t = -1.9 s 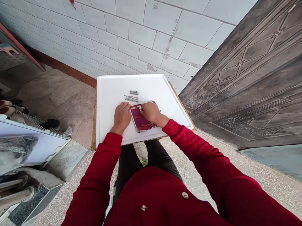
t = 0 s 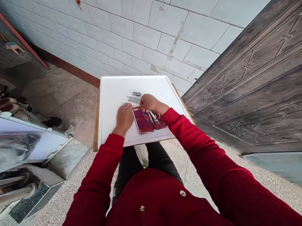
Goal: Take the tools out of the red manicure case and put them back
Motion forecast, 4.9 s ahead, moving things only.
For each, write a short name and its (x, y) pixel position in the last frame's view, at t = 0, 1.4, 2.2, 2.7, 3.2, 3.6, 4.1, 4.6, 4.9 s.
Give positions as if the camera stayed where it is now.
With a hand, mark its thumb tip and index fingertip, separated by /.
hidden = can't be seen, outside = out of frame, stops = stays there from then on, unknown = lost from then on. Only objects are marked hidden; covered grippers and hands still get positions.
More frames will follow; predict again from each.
slim metal pick: (139, 107) (138, 104) (134, 102) (134, 102) (134, 102) (134, 102) (134, 102) (134, 102) hidden
thin metal manicure stick: hidden hidden (143, 111) (143, 111) (138, 107) (132, 102) (135, 103) (135, 103) hidden
left hand: (130, 111)/(134, 107) (130, 111)/(134, 107) (130, 111)/(135, 107) (132, 111)/(135, 107) (132, 111)/(135, 108) (132, 111)/(134, 107) (133, 110)/(134, 107) (137, 109)/(136, 105) (144, 105)/(144, 105)
right hand: (141, 110)/(142, 112) (143, 107)/(143, 106) (144, 110)/(145, 111) (144, 111)/(145, 109) (140, 105)/(141, 104) (132, 102)/(131, 101) (158, 96)/(158, 97) (154, 105)/(154, 104) (154, 106)/(153, 106)

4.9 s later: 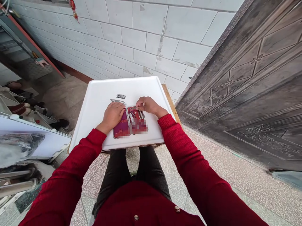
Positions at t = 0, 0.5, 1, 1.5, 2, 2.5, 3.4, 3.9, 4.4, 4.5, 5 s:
metal cuticle nippers: (137, 114) (138, 110) (137, 111) (134, 108) (142, 102) (138, 104) stops
silver nail clipper: (132, 119) (132, 119) (132, 119) (132, 119) (132, 119) (132, 119) (147, 114) (148, 109) hidden hidden hidden
right hand: (137, 109)/(136, 109) (143, 103)/(142, 104) (140, 102)/(144, 105) (140, 103)/(142, 107) (150, 95)/(151, 100) (143, 98)/(145, 101) (147, 116)/(152, 119) (147, 110)/(150, 113) (139, 112)/(143, 115) (139, 113)/(142, 114) (136, 110)/(142, 112)

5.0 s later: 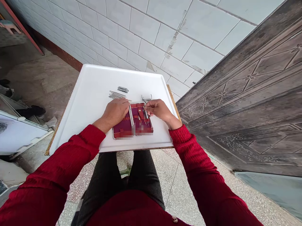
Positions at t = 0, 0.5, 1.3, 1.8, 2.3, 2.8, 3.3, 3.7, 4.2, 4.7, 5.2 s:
metal tweezers: (146, 111) (147, 96) (143, 98) stops
slim metal file: hidden hidden (145, 115) (145, 113) (143, 113) (143, 100) (141, 96) hidden hidden hidden (143, 100)
right hand: (141, 108)/(147, 111) (148, 93)/(146, 96) (147, 111)/(148, 115) (145, 114)/(145, 113) (140, 112)/(141, 115) (144, 99)/(143, 101) (141, 96)/(142, 98) (140, 104)/(140, 106) (146, 100)/(145, 102) (141, 106)/(142, 109) (146, 128)/(145, 130)

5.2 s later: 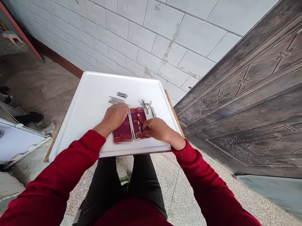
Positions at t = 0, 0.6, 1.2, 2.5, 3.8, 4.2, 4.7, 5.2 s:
small metal scissors: (140, 130) (148, 122) (151, 109) (149, 109) hidden hidden hidden hidden
left hand: (127, 110)/(128, 112) (126, 110)/(128, 112) (126, 110)/(128, 112) (127, 110)/(128, 112) (125, 108)/(128, 108) (105, 102)/(108, 103) (105, 109)/(107, 112) (112, 113)/(113, 112)
right hand: (145, 133)/(144, 135) (156, 132)/(155, 132) (156, 111)/(155, 111) (152, 106)/(145, 106) (155, 111)/(149, 113) (152, 110)/(147, 113) (153, 110)/(147, 112) (128, 107)/(122, 110)

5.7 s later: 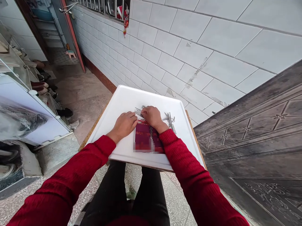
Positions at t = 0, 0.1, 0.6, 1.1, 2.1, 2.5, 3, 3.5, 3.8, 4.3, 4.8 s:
thin metal manicure stick: (140, 115) (141, 115) (141, 114) (144, 109) (141, 117) (140, 119) (138, 120) (138, 120) (137, 120) (136, 121) (138, 122)
right hand: (145, 113)/(142, 116) (145, 113)/(143, 116) (143, 112)/(143, 113) (143, 113)/(143, 108) (138, 124)/(138, 117) (138, 123)/(137, 119) (139, 123)/(137, 122) (139, 122)/(135, 122) (139, 122)/(135, 123) (138, 124)/(136, 125) (140, 121)/(139, 124)

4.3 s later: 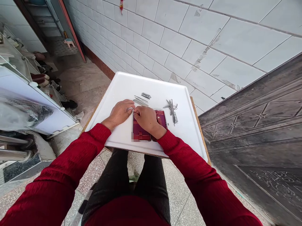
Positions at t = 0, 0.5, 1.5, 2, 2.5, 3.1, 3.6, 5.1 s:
right hand: (136, 112)/(134, 114) (138, 110)/(136, 112) (146, 102)/(144, 106) (145, 105)/(144, 106) (148, 103)/(146, 105) (146, 104)/(145, 105) (147, 103)/(146, 103) (139, 109)/(136, 100)

